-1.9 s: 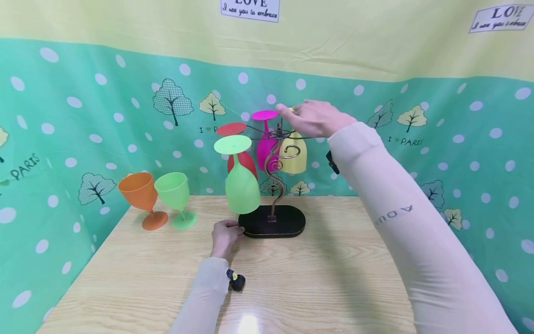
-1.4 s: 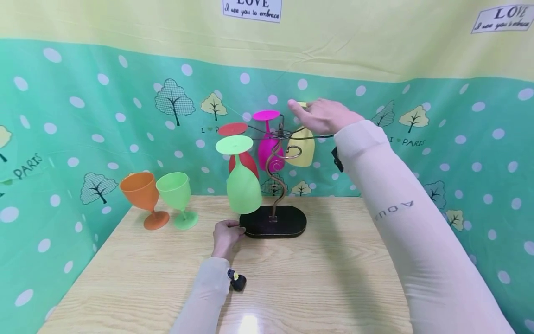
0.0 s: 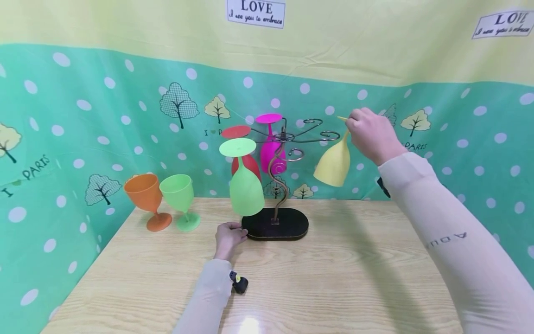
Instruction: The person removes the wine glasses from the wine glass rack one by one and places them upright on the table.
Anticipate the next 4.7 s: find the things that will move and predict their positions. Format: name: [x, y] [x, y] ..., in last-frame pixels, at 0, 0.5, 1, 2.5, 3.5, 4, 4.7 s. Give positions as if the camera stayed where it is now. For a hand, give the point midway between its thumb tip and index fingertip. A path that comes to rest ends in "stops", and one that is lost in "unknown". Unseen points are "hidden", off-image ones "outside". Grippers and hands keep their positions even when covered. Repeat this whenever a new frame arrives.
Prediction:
yellow plastic wine glass: [335, 161] [340, 178] [344, 188] [296, 231] [281, 237] [274, 237] [246, 232]
left hand: [241, 231] [241, 231] [240, 230] [267, 252] [266, 247] [263, 248] [242, 239]
right hand: [349, 125] [353, 138] [355, 149] [327, 203] [318, 224] [311, 231] [313, 222]

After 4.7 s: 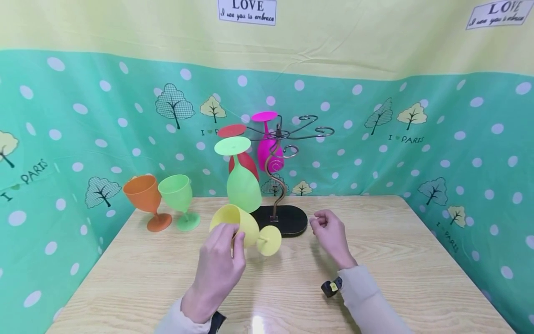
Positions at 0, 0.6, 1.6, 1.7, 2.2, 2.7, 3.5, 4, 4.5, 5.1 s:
yellow plastic wine glass: [242, 229] [218, 226] [184, 217] [180, 218] [168, 220] [153, 217] [155, 215] [150, 214] stops
left hand: [238, 236] [214, 227] [172, 216] [168, 215] [156, 214] [151, 211] [152, 211] [154, 207] [180, 185] [222, 158]
right hand: [311, 218] [307, 216] [302, 220] stops

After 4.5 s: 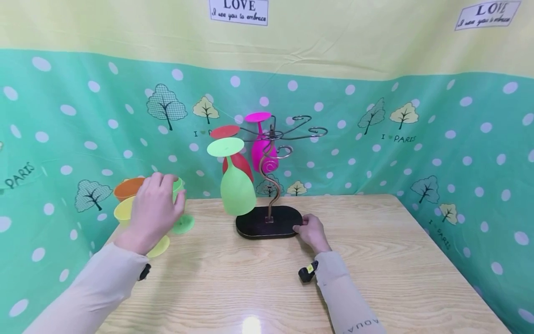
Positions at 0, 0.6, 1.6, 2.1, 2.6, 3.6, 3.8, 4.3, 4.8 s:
light green plastic wine glass: [236, 185] [236, 185] [230, 190] [232, 187] [239, 191] [254, 196] [256, 195] [264, 193] [276, 201]
red plastic wine glass: [239, 163] [239, 163] [239, 163] [239, 163] [231, 136] [232, 177] stops
left hand: [172, 187] [214, 159] [217, 145] [223, 143] [231, 147] [249, 150] [252, 149] [260, 149] [274, 154]

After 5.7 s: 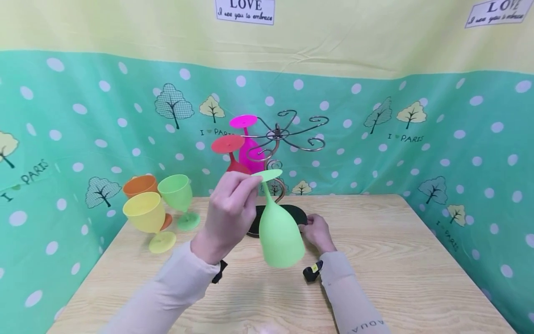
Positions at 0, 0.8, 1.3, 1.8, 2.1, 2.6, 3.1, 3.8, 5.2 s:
light green plastic wine glass: [279, 228] [271, 247] [270, 251] [276, 254] [276, 253] [276, 246] [279, 240] [298, 225] [351, 192]
left hand: [254, 181] [234, 209] [232, 219] [237, 228] [236, 232] [237, 235] [241, 237] [251, 239] [239, 224]
right hand: [301, 223] [302, 223] [303, 218] [303, 217] [305, 221] [291, 250] [282, 262] [300, 242] [353, 190]

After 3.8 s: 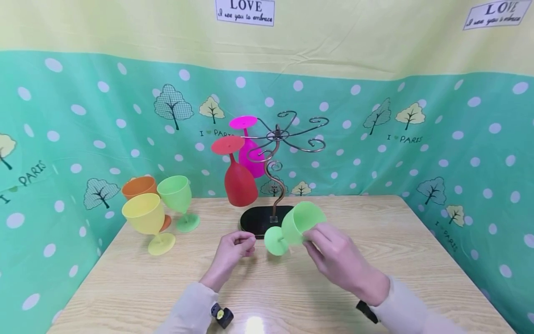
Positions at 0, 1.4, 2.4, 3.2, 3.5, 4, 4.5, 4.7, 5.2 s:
light green plastic wine glass: [299, 226] [351, 193] [366, 187] stops
left hand: [251, 240] [239, 225] stops
right hand: [301, 243] [353, 191] [366, 182] [366, 183] [366, 183] [359, 178] [343, 183] [336, 189] [324, 201]

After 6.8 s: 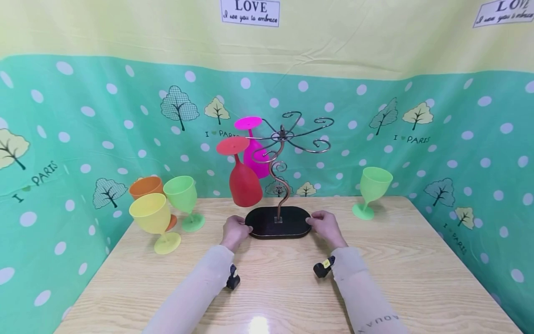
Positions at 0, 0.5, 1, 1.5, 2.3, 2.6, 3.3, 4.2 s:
left hand: [243, 227] [243, 227] [242, 229] [232, 223] [219, 199] [216, 184] [221, 149] [222, 138]

